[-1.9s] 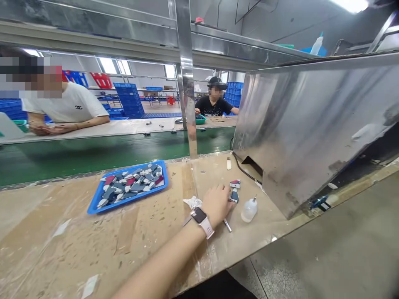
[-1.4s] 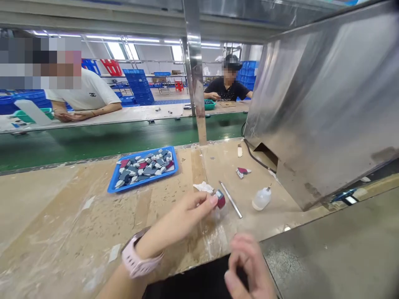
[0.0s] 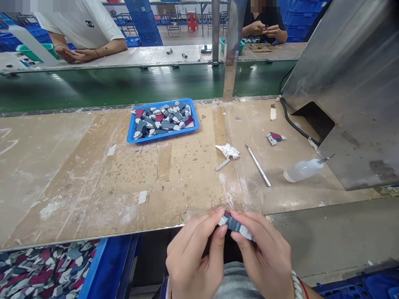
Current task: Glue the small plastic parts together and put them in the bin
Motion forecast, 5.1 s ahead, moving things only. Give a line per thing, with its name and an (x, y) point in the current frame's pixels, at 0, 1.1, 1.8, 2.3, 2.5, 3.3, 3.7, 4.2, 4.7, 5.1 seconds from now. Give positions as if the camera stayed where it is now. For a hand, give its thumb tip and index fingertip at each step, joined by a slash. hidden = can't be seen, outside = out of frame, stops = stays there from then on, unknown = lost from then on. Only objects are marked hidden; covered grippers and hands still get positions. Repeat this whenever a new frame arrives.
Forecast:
grey and maroon plastic part: (234, 225) (208, 203) (211, 196) (212, 197) (212, 198) (213, 198) (213, 198) (219, 205) (221, 203) (218, 201)
translucent glue bottle with needle tip: (303, 170) (303, 170) (304, 176) (276, 190) (266, 198) (251, 199) (253, 199) (271, 192) (271, 194) (266, 193)
left hand: (218, 225)/(225, 215) (213, 204)/(211, 199) (206, 205)/(213, 203) (204, 208)/(214, 205) (205, 207)/(214, 205) (208, 207)/(215, 205) (210, 206)/(215, 204) (212, 217)/(220, 213) (219, 208)/(223, 207) (214, 203)/(218, 208)

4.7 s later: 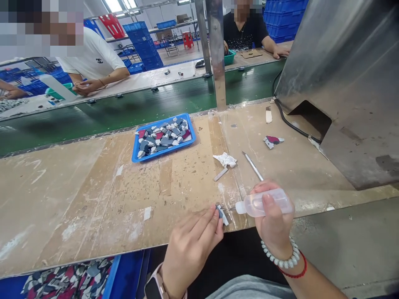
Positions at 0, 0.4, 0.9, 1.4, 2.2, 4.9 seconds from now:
grey and maroon plastic part: (221, 214) (219, 212) (217, 210) (217, 210) (212, 221) (243, 294)
translucent glue bottle with needle tip: (266, 203) (263, 203) (256, 206) (264, 206) (295, 177) (293, 180)
left hand: (219, 220)/(222, 218) (214, 215)/(218, 220) (211, 212)/(217, 217) (211, 213)/(216, 220) (209, 228)/(213, 217) outside/(256, 283)
right hand: (260, 194)/(257, 196) (249, 197)/(249, 198) (244, 206)/(243, 200) (253, 201)/(256, 192) (284, 179)/(299, 168) unknown

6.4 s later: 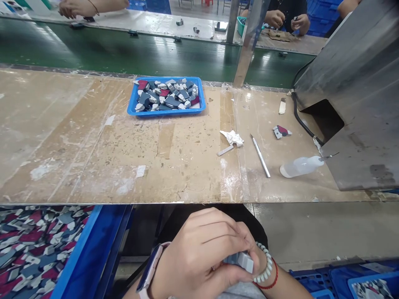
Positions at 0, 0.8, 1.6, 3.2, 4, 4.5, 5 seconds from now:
grey and maroon plastic part: (240, 262) (220, 219) (211, 169) hidden (206, 178) stops
left hand: (259, 288)/(254, 253) (239, 235)/(237, 222) (220, 162)/(216, 177) unknown
right hand: (244, 257)/(235, 253) (228, 200)/(222, 240) (220, 161)/(222, 191) unknown

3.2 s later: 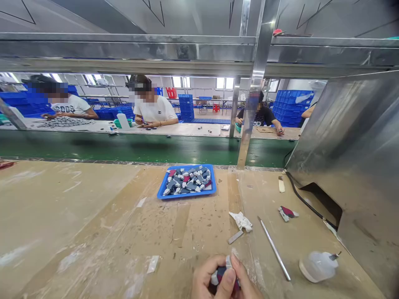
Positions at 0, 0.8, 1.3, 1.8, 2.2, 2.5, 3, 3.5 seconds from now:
grey and maroon plastic part: hidden (224, 280) (224, 282) (224, 284) (229, 294) (230, 295) (230, 291) (229, 291)

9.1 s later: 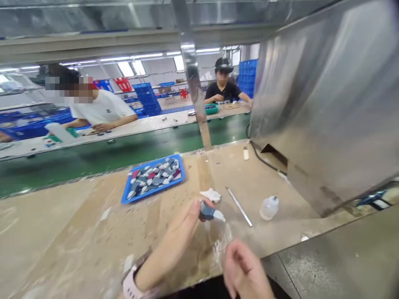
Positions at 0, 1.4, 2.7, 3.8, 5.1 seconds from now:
grey and maroon plastic part: (211, 213) (207, 287) (203, 253) (212, 251) (214, 250)
translucent glue bottle with needle tip: (269, 208) (269, 208) (279, 209) (251, 212) (239, 239)
left hand: (197, 200)/(211, 212) (194, 293)/(196, 270) (204, 258)/(201, 246) (208, 263)/(212, 259) (208, 268)/(213, 258)
right hand: (223, 266)/(222, 269) (207, 296)/(206, 287) (266, 212)/(285, 205) (260, 226)/(261, 205) (238, 245)/(244, 237)

